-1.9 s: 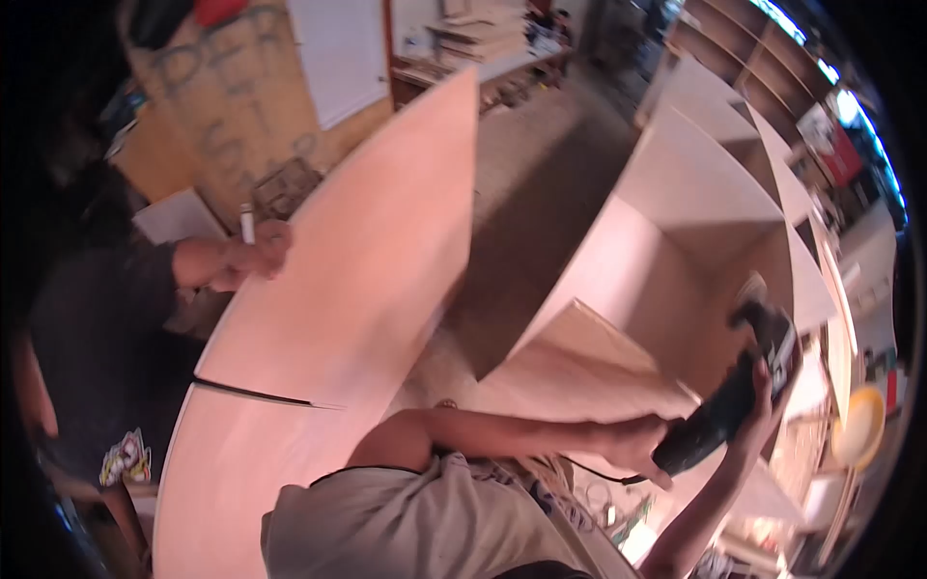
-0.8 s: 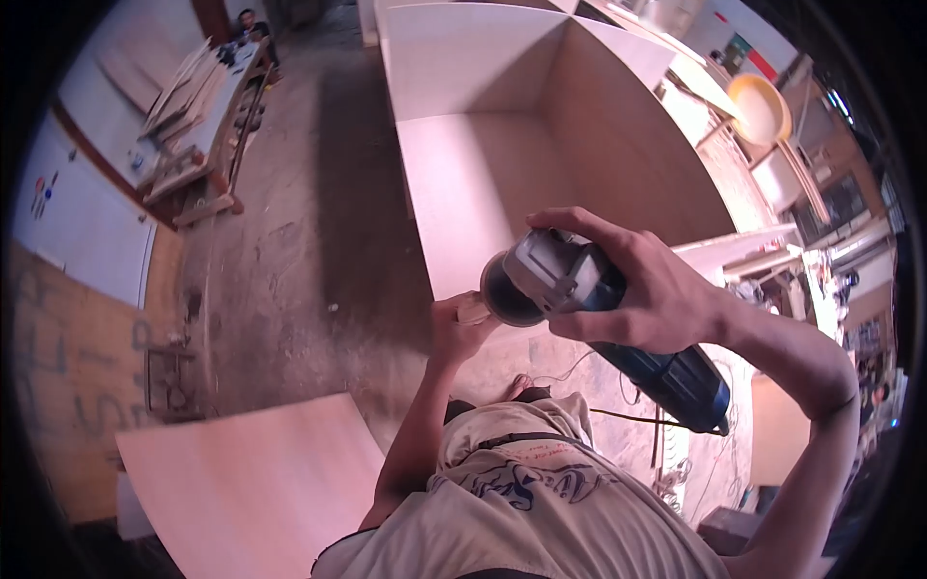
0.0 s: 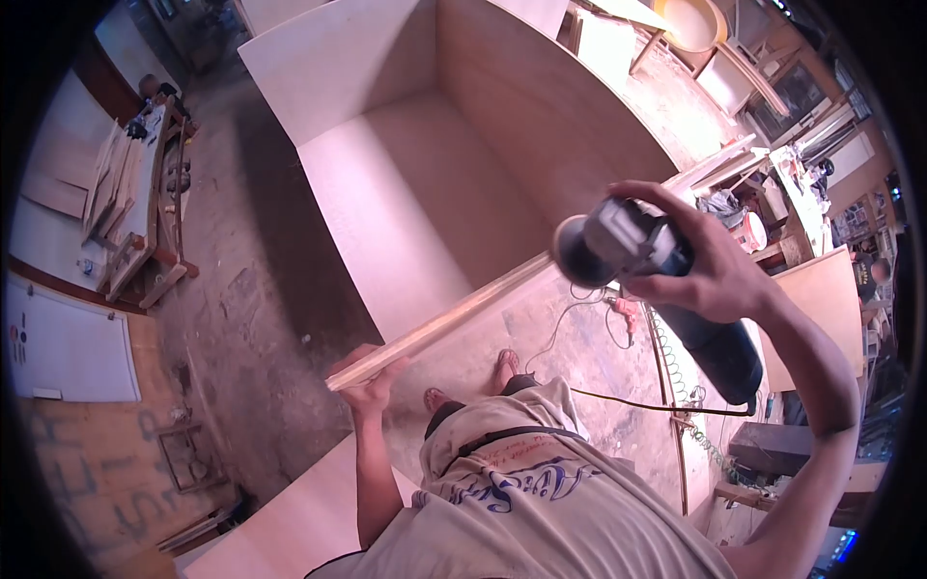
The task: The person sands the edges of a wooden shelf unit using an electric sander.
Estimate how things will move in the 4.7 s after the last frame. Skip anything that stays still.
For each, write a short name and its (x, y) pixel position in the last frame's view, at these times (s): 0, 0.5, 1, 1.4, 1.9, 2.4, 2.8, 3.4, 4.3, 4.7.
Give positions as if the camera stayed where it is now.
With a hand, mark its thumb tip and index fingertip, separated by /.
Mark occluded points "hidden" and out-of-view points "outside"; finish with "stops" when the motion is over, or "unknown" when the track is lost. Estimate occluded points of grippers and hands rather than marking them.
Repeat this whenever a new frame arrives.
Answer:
blue and grey electric sander: (674, 282) (752, 214) (726, 213) (699, 206) (735, 180) (729, 193) (748, 176) (746, 176) (740, 179) (762, 181)
left hand: (398, 351)/(387, 353) (341, 399)/(307, 359) (549, 272)/(521, 261) (534, 293)/(524, 269) (530, 297)/(529, 265) (529, 301)/(530, 265) (534, 298)/(531, 266) (532, 296)/(523, 268) (538, 285)/(526, 265) (544, 282)/(527, 265)
right hand: (639, 287)/(616, 194) (730, 186)/(724, 135) (717, 236)/(698, 163) (702, 245)/(675, 167) (729, 200)/(714, 147) (729, 224)/(705, 159) (736, 182)/(729, 141) (733, 183)/(724, 140) (734, 193)/(720, 146) (747, 174)/(747, 137)

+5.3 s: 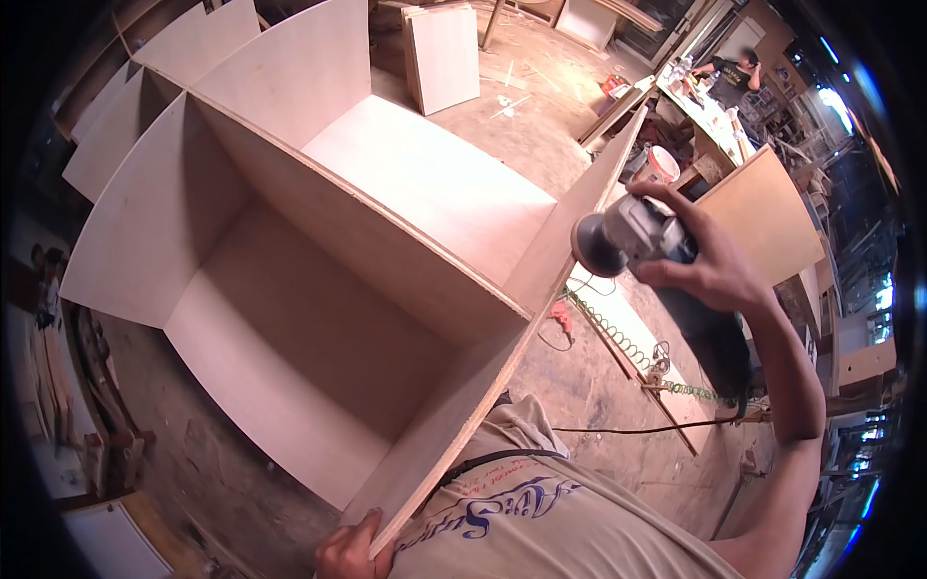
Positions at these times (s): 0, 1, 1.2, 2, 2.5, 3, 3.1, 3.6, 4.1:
blue and grey electric sander: (669, 263) (629, 353) (664, 261) (697, 232) (689, 296) (683, 327) (680, 328) (669, 378) (521, 526)
left hand: (394, 538)/(377, 511) (394, 540)/(376, 512) (395, 539)/(377, 511) (395, 538)/(378, 512) (394, 535)/(378, 509) (392, 542)/(397, 512) (396, 541)/(396, 512) (383, 540)/(370, 511) (386, 537)/(376, 515)
right hand: (643, 273)/(631, 190) (619, 390)/(579, 285) (646, 278)/(628, 192) (669, 212)/(659, 154) (732, 265)/(696, 224) (730, 298)/(696, 271) (725, 297)/(694, 268) (642, 371)/(653, 257) (515, 559)/(462, 465)

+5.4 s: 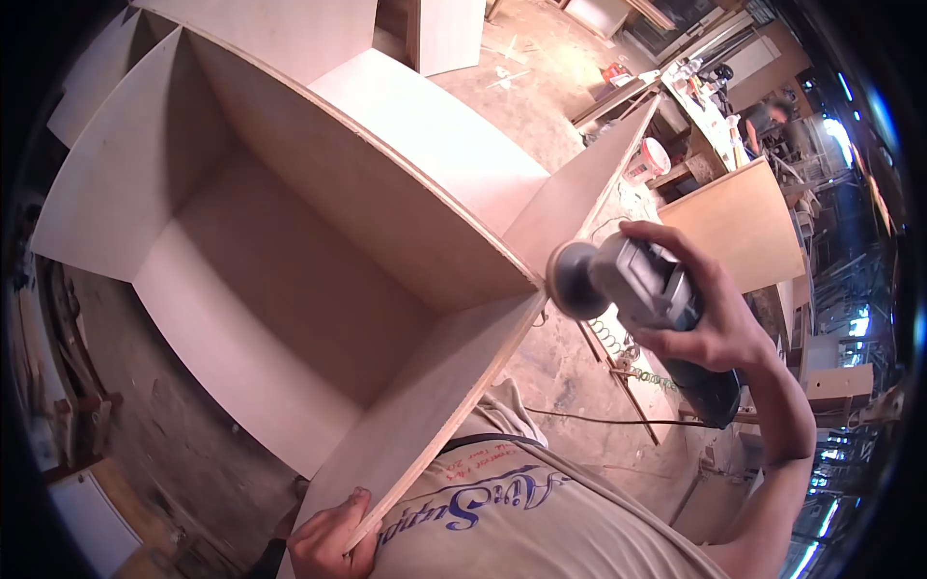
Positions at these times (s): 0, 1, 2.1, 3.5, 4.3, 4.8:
blue and grey electric sander: (663, 307) (662, 312) (652, 322) (721, 268) (651, 339) (654, 337)
left hand: (373, 524)/(358, 495) (369, 525)/(361, 495) (371, 524)/(356, 493) (374, 526)/(364, 495) (449, 379)/(421, 367) (465, 361)/(387, 360)
right hand: (643, 335)/(629, 227) (639, 345)/(629, 231) (635, 361)/(613, 248) (713, 247)/(726, 174) (672, 321)/(647, 311) (676, 301)/(655, 295)

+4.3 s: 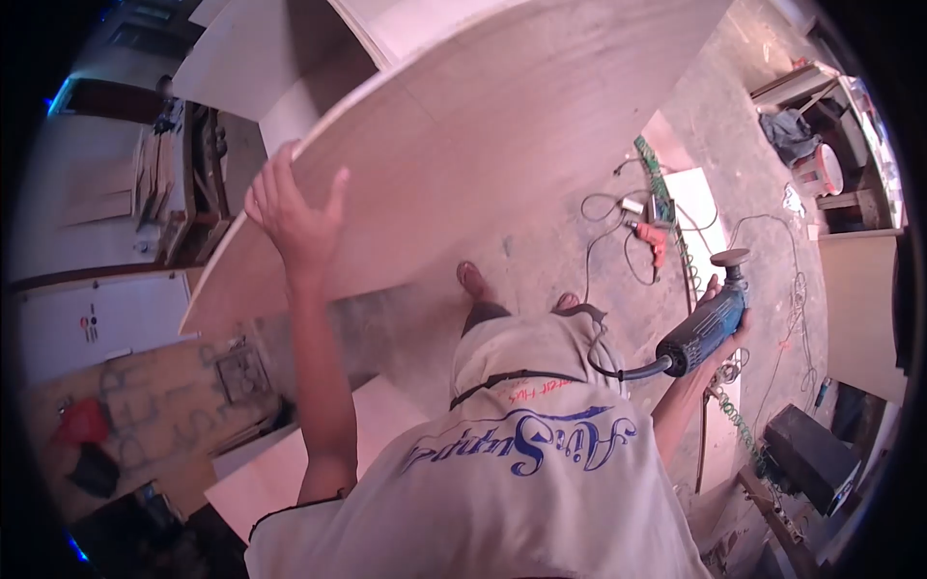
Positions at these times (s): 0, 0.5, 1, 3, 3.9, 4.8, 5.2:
blue and grey electric sander: (711, 318) (714, 317) (659, 54) (649, 17) (738, 1) outside outside
left hand: (341, 173)/(294, 140) (348, 156)/(296, 142) (392, 125)/(351, 102) (383, 126)/(357, 111) (384, 128)/(348, 111) stops
right hand: (747, 310)/(721, 280) (757, 279)/(736, 261) outside outside outside outside outside

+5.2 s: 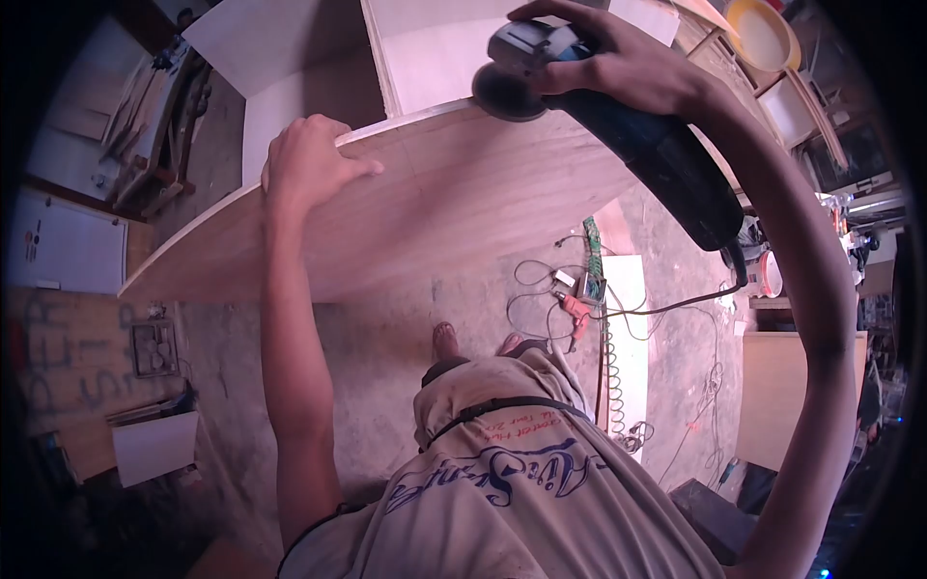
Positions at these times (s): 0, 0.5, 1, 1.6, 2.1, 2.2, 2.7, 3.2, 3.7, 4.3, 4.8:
blue and grey electric sander: (616, 123) (622, 122) (603, 124) (673, 132) (692, 132) (699, 133) (717, 135) (794, 173) (678, 139) (377, 82) (493, 38)
left hand: (373, 171)/(348, 142) (371, 169)/(344, 145) (371, 171)/(341, 147) (371, 168)/(343, 147) (371, 169)/(343, 148) (370, 169)/(342, 147) (367, 170)/(338, 149) (357, 161)/(330, 144) (634, 44)/(628, 42) (673, 119)/(701, 101) (671, 112)/(687, 101)
right hand: (533, 82)/(522, 26) (546, 82)/(532, 26) (524, 82)/(506, 26) (602, 84)/(589, 28) (633, 86)/(622, 31) (638, 85)/(628, 33) (661, 86)/(647, 37) (786, 123)/(783, 83) (650, 149)/(671, 66) (341, 126)/(406, 44) (427, 72)/(504, 27)

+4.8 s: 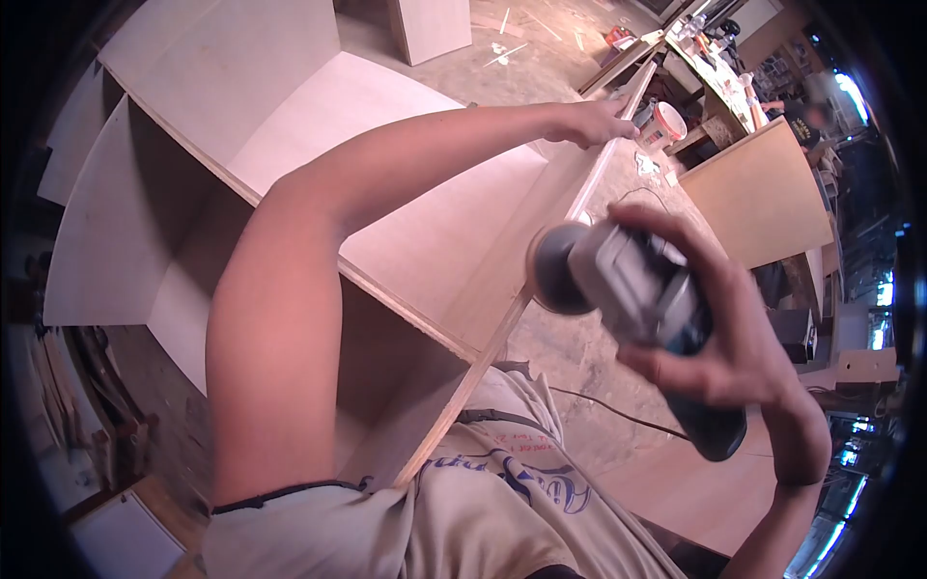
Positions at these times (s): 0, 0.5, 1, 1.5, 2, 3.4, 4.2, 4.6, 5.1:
blue and grey electric sander: (663, 307) (632, 329) (640, 325) (627, 332) (699, 157) (696, 122) (693, 136) (692, 108) (698, 93)
left hand: (640, 136)/(627, 98) (648, 138)/(629, 98) (644, 116)/(627, 114) (647, 117)/(626, 102) (663, 84)/(639, 85) (654, 78)/(647, 86) (639, 84)/(637, 97) (639, 85)/(636, 100) (638, 99)/(641, 101)
right hand: (625, 379)/(609, 232) (626, 393)/(596, 262) (640, 406)/(596, 254) (635, 389)/(581, 261) (689, 184)/(654, 106) (695, 148)/(660, 83) (705, 178)/(659, 94) (699, 143)/(661, 75) (699, 114)/(669, 64)

